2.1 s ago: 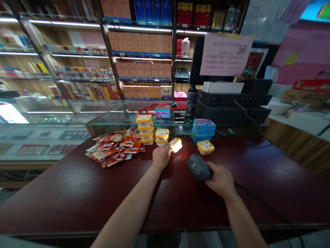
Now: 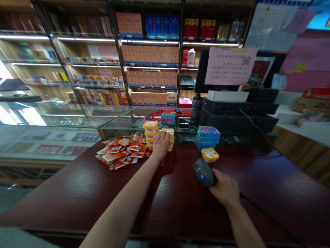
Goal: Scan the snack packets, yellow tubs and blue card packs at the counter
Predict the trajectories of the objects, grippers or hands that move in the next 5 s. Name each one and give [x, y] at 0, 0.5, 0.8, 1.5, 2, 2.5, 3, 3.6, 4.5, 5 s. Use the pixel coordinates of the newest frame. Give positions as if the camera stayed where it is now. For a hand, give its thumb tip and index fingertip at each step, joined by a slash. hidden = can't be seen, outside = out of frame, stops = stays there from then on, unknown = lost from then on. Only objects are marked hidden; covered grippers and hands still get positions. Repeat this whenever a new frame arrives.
gray barcode scanner: [204, 173] [204, 172] [204, 172] [224, 162] [211, 166] [203, 175] [203, 176] [203, 174] [207, 168] [208, 166]
yellow tub: [210, 155] [210, 155] [210, 155] [210, 152] [192, 152] [182, 152] [183, 153] [170, 124] [167, 126] [166, 125]
left hand: [169, 143]/[170, 134] [167, 145]/[169, 134] [169, 147]/[170, 134] [208, 162]/[209, 157] [188, 159]/[187, 157] [179, 158]/[177, 158] [178, 158]/[178, 158] [163, 130]/[166, 128] [171, 133]/[175, 129] [210, 135]/[214, 130]
right hand: [211, 180]/[208, 173] [210, 180]/[209, 175] [211, 180]/[208, 174] [226, 170]/[230, 167] [217, 176]/[217, 169] [209, 183]/[207, 177] [209, 183]/[208, 177] [211, 181]/[207, 173] [214, 176]/[212, 172] [216, 176]/[215, 171]

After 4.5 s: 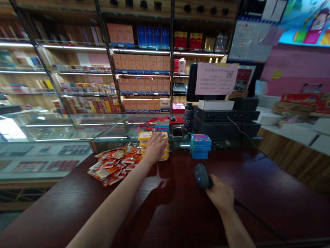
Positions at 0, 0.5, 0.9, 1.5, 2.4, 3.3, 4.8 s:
blue card pack: [201, 138] [204, 137] [203, 138] [174, 160] [167, 161] [172, 170] [153, 167]
left hand: [166, 144]/[170, 140] [203, 144]/[207, 139] [202, 142]/[201, 143] [175, 166]/[171, 164] [174, 168]/[168, 163] [169, 172]/[172, 171] [194, 155]/[199, 148]
right hand: [209, 184]/[208, 180] [211, 184]/[210, 178] [212, 184]/[210, 179] [208, 186]/[207, 181] [199, 186]/[199, 179] [210, 185]/[209, 178] [211, 184]/[211, 181]

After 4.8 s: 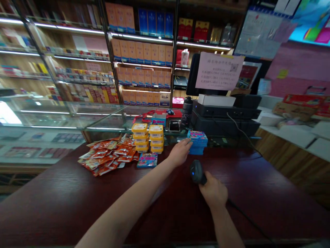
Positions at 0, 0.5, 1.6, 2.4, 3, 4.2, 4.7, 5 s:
gray barcode scanner: [197, 172] [196, 172] [193, 181] [191, 183] [193, 181] [193, 180] [190, 179] [190, 179]
blue card pack: [197, 136] [199, 137] [163, 156] [164, 156] [153, 157] [151, 159] [146, 158] [146, 158]
left hand: [188, 151]/[194, 143] [197, 142]/[198, 140] [166, 162]/[159, 158] [166, 162]/[160, 157] [149, 162]/[154, 158] [155, 167]/[157, 160] [193, 153]/[199, 145] [200, 145]/[203, 141]
right hand: [203, 181]/[203, 178] [204, 182]/[202, 178] [197, 189]/[194, 180] [197, 190]/[195, 182] [199, 187]/[197, 180] [200, 186]/[198, 181] stops

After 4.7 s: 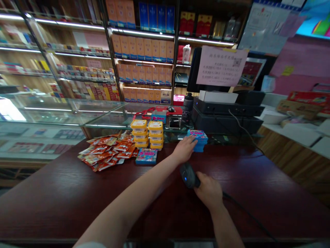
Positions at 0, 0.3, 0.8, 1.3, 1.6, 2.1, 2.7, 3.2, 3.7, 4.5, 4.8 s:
gray barcode scanner: [189, 176] [189, 176] [189, 176] [190, 181] [188, 184] [189, 183] [190, 182] [189, 182] [191, 176] [192, 173] [192, 174]
blue card pack: [197, 134] [197, 135] [182, 142] [159, 152] [160, 153] [161, 152] [151, 155] [150, 155] [146, 154] stops
blue card pack: hidden hidden [197, 138] [197, 138] [197, 138] [197, 138] [197, 138] [197, 138] [197, 138] [196, 137] [187, 140]
left hand: [193, 150]/[198, 142] [199, 142]/[203, 138] [176, 145]/[177, 145] [161, 158]/[154, 154] [162, 158]/[156, 154] [160, 157]/[154, 153] [151, 162]/[154, 159] [152, 163]/[152, 158] [161, 159]/[164, 156] [197, 143]/[199, 142] [189, 144]/[189, 144]
right hand: [198, 184]/[196, 180] [198, 184]/[196, 180] [198, 184]/[196, 180] [195, 187]/[192, 179] [194, 190]/[190, 182] [195, 188]/[192, 180] [196, 188]/[193, 181] [196, 188]/[192, 181] [198, 184]/[197, 179] [200, 182]/[199, 179] [200, 182]/[199, 178]

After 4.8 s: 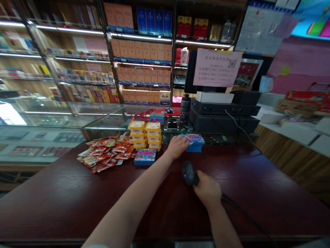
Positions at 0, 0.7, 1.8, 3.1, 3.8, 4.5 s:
gray barcode scanner: [189, 174] [189, 176] [188, 181] [188, 180] [187, 177] [186, 174]
blue card pack: [184, 140] [159, 150] [160, 150] [147, 155] [143, 154] [143, 154]
left hand: [187, 145]/[187, 145] [162, 156]/[157, 153] [161, 154]/[157, 152] [147, 162]/[148, 158] [156, 161]/[159, 156] [195, 146]/[195, 144]

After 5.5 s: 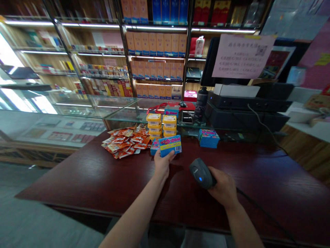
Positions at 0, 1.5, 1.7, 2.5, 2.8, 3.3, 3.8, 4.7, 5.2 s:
blue card pack: [170, 145] [161, 144] [162, 145] [163, 144] [162, 143] [157, 142] stops
blue card pack: [209, 134] [209, 134] [209, 134] [209, 134] [209, 134] [209, 134] [209, 133] [169, 143] [172, 145]
left hand: [174, 151]/[167, 147] [154, 147]/[161, 142] [159, 152]/[164, 146] [161, 149]/[161, 145] [164, 150]/[164, 145] [202, 146]/[208, 138] [208, 140]/[209, 139] [172, 149]/[165, 143] [174, 151]/[169, 146]

